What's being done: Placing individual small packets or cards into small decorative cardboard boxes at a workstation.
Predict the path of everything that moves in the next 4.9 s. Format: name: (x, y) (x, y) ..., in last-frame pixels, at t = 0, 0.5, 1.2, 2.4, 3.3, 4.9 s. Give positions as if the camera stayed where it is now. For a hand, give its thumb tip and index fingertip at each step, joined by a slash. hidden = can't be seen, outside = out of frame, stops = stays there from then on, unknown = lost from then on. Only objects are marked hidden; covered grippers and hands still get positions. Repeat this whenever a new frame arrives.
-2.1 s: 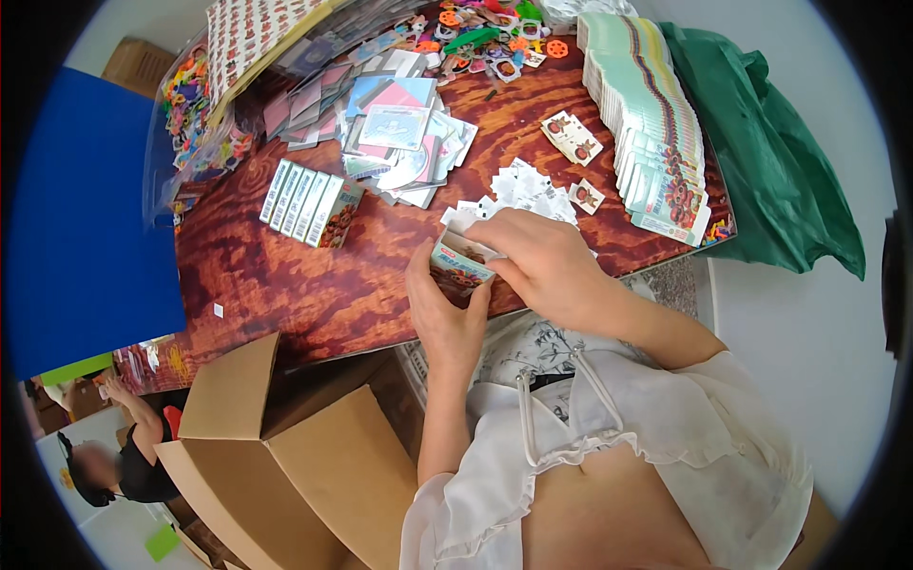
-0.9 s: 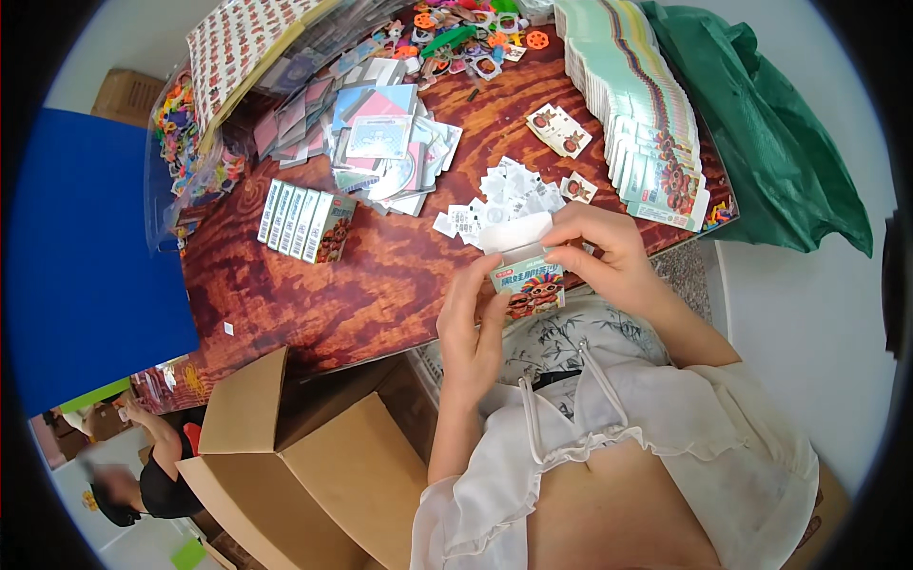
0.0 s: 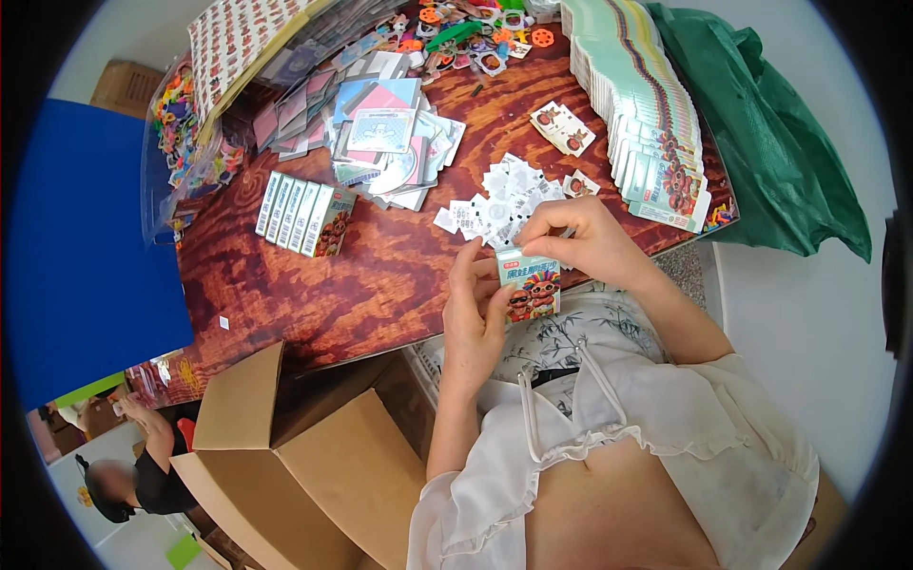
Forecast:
small mint-green printed box: (529, 285) (520, 282) (347, 212) (329, 239) stops
small mint-green printed box: (668, 197) (668, 197) (668, 197) (649, 215) (525, 276) (542, 300)
left hand: (507, 288)/(476, 240) (504, 287)/(498, 251) (356, 225)/(273, 178) (556, 282)/(532, 209) (543, 292)/(542, 260) (528, 304)/(497, 252)
right hand: (530, 251)/(527, 244) (532, 259)/(520, 250) (543, 253)/(535, 250) (678, 209)/(681, 201) (554, 238)/(533, 242) (543, 257)/(543, 253)

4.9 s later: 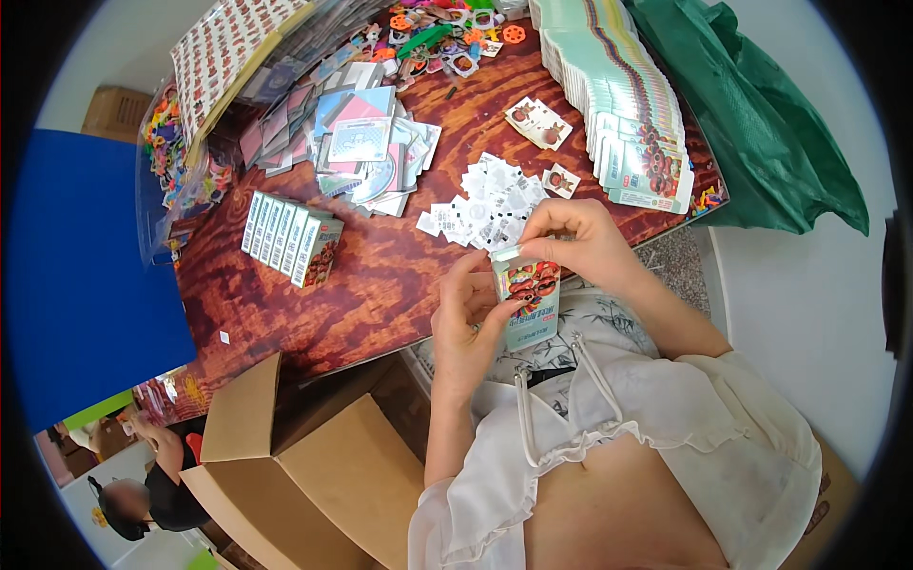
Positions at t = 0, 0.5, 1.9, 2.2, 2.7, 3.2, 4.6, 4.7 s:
small mint-green printed box: (528, 296) (516, 304) (416, 267) (396, 273) (397, 293) (381, 289) (401, 276) (400, 273)
pale blue card packet: (359, 141) (359, 141) (415, 186) (411, 236) (400, 272) hidden hidden hidden
left hand: (515, 301)/(479, 252) (503, 300)/(474, 251) (442, 281)/(386, 256) (429, 280)/(369, 258) (419, 312)/(371, 286) (407, 302)/(357, 282) (424, 290)/(372, 261) (426, 287)/(373, 258)
right hand: (525, 254)/(525, 249) (527, 272)/(517, 264) (434, 174)/(435, 150) (442, 226)/(439, 208) (430, 272)/(432, 269) (452, 206)/(453, 200) (476, 97)/(479, 95) (478, 79)/(481, 75)

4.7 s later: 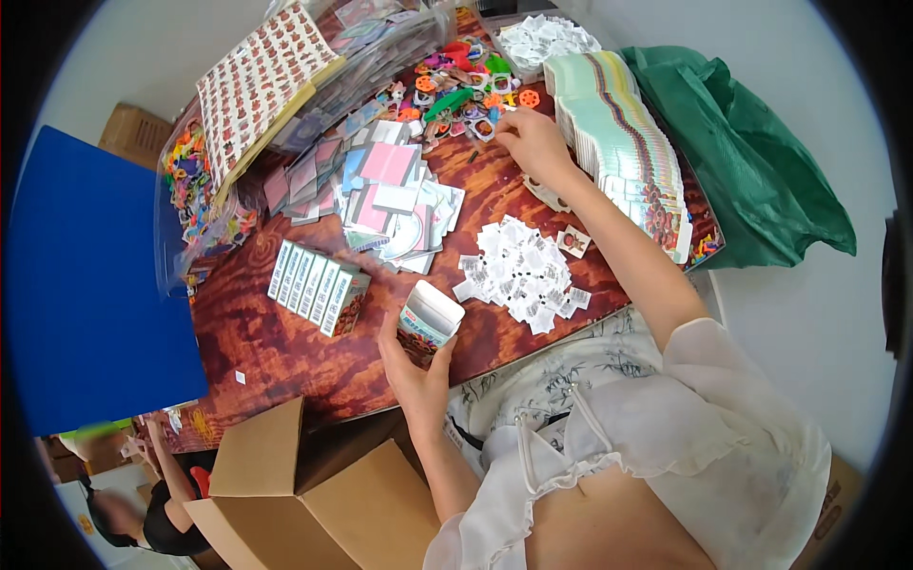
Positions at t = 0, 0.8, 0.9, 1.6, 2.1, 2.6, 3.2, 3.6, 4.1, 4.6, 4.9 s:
small mint-green printed box: (425, 326) (428, 322) (428, 325) (424, 317) (438, 312) (455, 319) (445, 324) (447, 323) (442, 327) (445, 324) (452, 318)
green plastic toy: (448, 104) (448, 104) (448, 104) (439, 110) (460, 187) (458, 241) (444, 245) (465, 209) (433, 321) (446, 315) (453, 311)
white plastic ring: (484, 130) (503, 152) (504, 157) (454, 111) (478, 176) (473, 239) (459, 287) hidden hidden hidden hidden
left hand: (448, 339)/(399, 311) (451, 340)/(401, 309) (451, 341)/(401, 309) (448, 337)/(399, 305) (467, 333)/(414, 308) (479, 338)/(430, 314) (470, 339)/(419, 320) (472, 344)/(414, 313) (472, 339)/(415, 314) (457, 349)/(417, 315) (465, 342)/(420, 308)
right hand: (496, 142)/(499, 137) (514, 141)/(518, 143) (513, 149)/(516, 149) (456, 104)/(453, 96) (466, 175)/(468, 171) (480, 227)/(475, 220) (468, 286)/(452, 267) (488, 218)/(487, 209) (468, 316)/(457, 314) (465, 356)/(467, 352) (478, 344)/(469, 329)

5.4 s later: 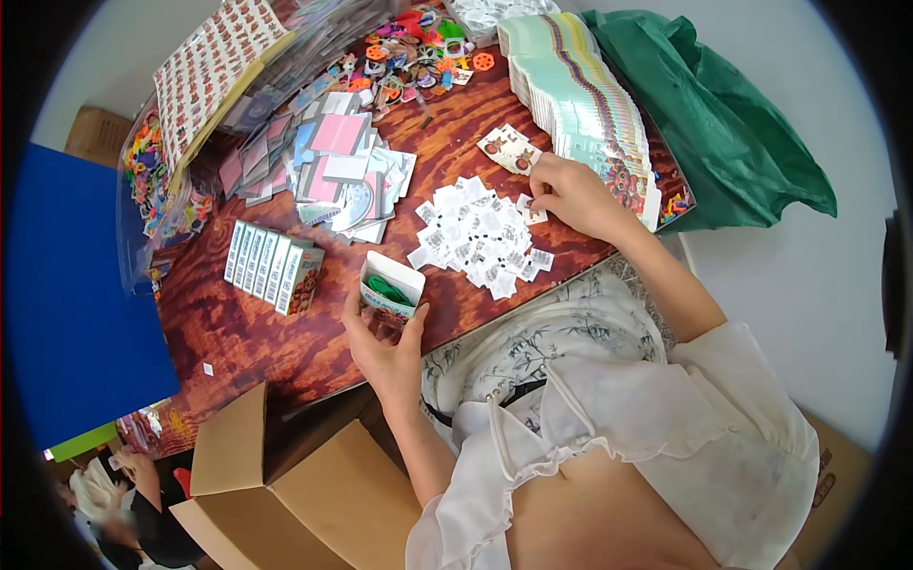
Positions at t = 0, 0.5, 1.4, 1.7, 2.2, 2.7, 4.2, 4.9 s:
small mint-green printed box: (388, 295) (395, 298) (396, 298) (408, 299) (443, 301) (437, 299) (459, 291) (468, 301)
green plastic toy: (387, 289) (392, 291) (394, 291) (404, 293) (445, 285) hidden hidden hidden
small cartoon sticker: (532, 208) (548, 189) (544, 265) (562, 245) (457, 271) hidden hidden hidden
small white paper slip: (541, 259) (541, 259) (532, 270) (545, 251) (444, 279) hidden hidden hidden
left hand: (422, 310)/(364, 287) (424, 314)/(367, 291) (430, 314)/(370, 289) (436, 318)/(378, 289) (471, 315)/(417, 279) (463, 307)/(408, 278) (448, 310)/(412, 275) (454, 305)/(412, 274)
right hand: (539, 202)/(538, 191) (557, 193)/(553, 187) (544, 267)/(545, 261) (551, 256)/(554, 251) (460, 280)/(457, 269) (452, 281)/(439, 271) (468, 264)/(460, 250) (478, 279)/(468, 268)

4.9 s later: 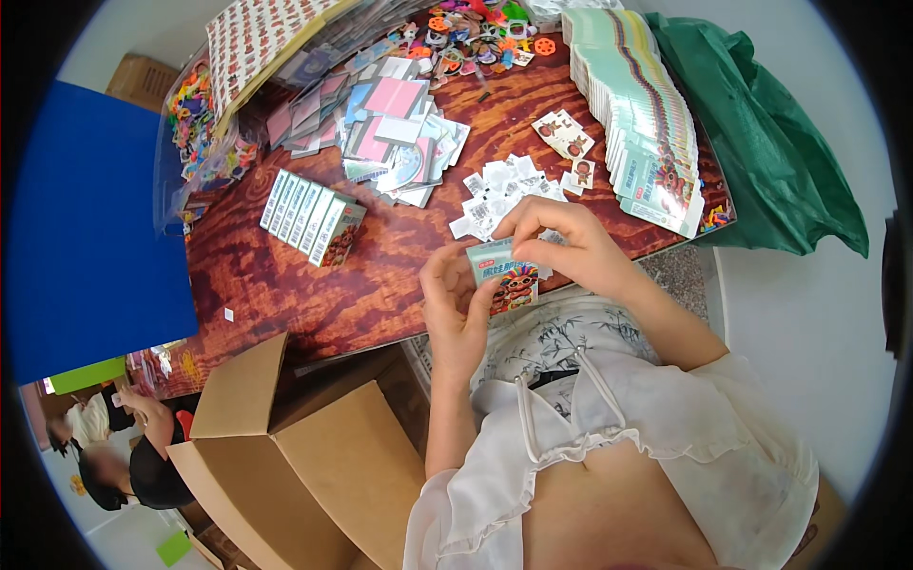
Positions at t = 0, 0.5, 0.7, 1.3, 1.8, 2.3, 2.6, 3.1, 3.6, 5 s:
small mint-green printed box: (505, 276) (510, 281) (513, 283) (517, 287) (405, 253) (345, 235) (348, 245) stops
small mint-green printed box: (660, 197) (660, 197) (660, 197) (660, 197) (660, 197) (664, 188) (667, 191) (533, 315) (525, 288) (532, 280)
left hand: (490, 278)/(453, 242) (499, 286)/(466, 243) (500, 286)/(469, 245) (504, 287)/(491, 251) (397, 260)/(380, 234) (349, 246)/(312, 214) (394, 248)/(352, 220) (551, 339)/(557, 288) (535, 306)/(537, 276) (509, 289)/(477, 233)
right hand: (518, 255)/(510, 243) (509, 252)/(511, 248) (513, 249)/(514, 247) (524, 262)/(523, 252) (526, 252)/(513, 235) (667, 211)/(678, 183) (676, 200)/(691, 182) (559, 306)/(554, 289) (529, 277)/(535, 265) (540, 241)/(543, 241)

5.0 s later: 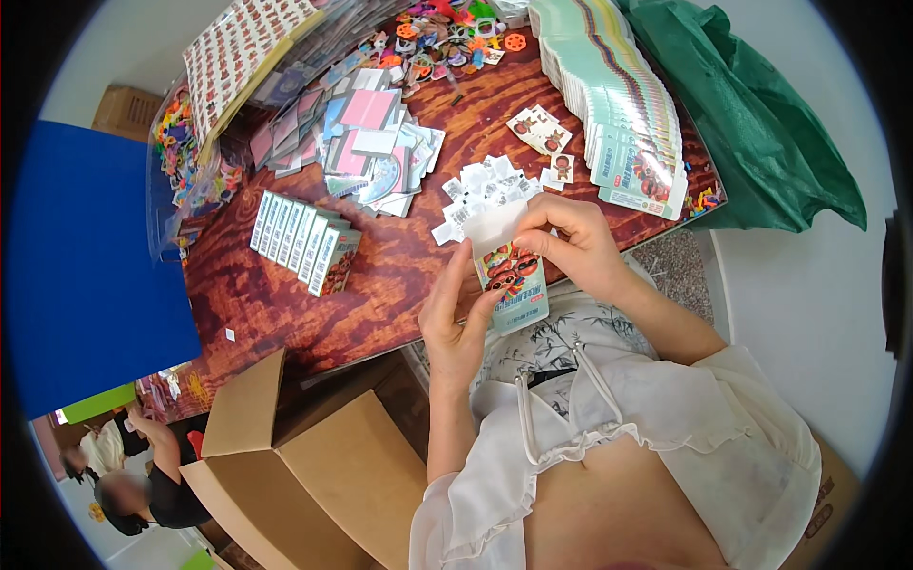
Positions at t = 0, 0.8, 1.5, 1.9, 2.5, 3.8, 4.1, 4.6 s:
small mint-green printed box: (512, 282) (511, 292) (521, 292) (506, 290) (389, 276) (415, 260) (412, 261) (329, 186)
pink card packet: (367, 108) (367, 108) (367, 108) (367, 108) (367, 108) (343, 125) stops
left hand: (494, 291)/(457, 239) (493, 293)/(475, 260) (507, 292)/(468, 243) (496, 288)/(468, 245) (446, 287)/(371, 251) (450, 278)/(395, 245) (449, 279)/(393, 247) (329, 186)/(351, 164)
right hand: (519, 242)/(523, 241) (522, 263)/(523, 248) (508, 249)/(512, 242) (523, 268)/(514, 258) (432, 226)/(429, 228) (369, 149)/(365, 120) (376, 159)/(375, 126) (365, 154)/(357, 116)

